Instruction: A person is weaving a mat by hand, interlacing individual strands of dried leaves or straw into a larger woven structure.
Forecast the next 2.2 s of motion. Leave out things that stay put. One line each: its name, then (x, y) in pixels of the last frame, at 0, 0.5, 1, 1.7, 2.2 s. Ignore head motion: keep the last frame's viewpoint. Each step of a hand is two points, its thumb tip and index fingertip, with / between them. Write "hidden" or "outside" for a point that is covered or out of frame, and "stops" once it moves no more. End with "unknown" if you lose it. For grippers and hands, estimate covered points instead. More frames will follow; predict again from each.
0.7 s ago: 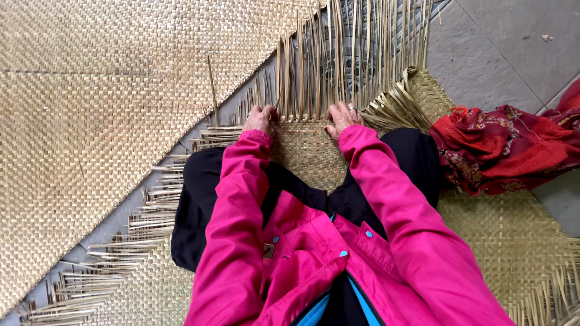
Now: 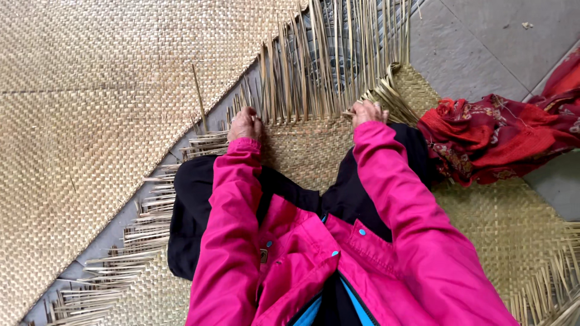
dried straw strand: (352, 113) (329, 135) (283, 140) (294, 117) (295, 119)
left hand: (257, 123)/(255, 118) (262, 121)/(257, 123) (257, 123)/(260, 121) (261, 128)/(255, 132) (259, 128)/(254, 121)
right hand: (354, 117)/(352, 113) (333, 138)/(330, 140) (300, 140)/(284, 124) (334, 110)/(334, 108) (332, 109)/(328, 108)

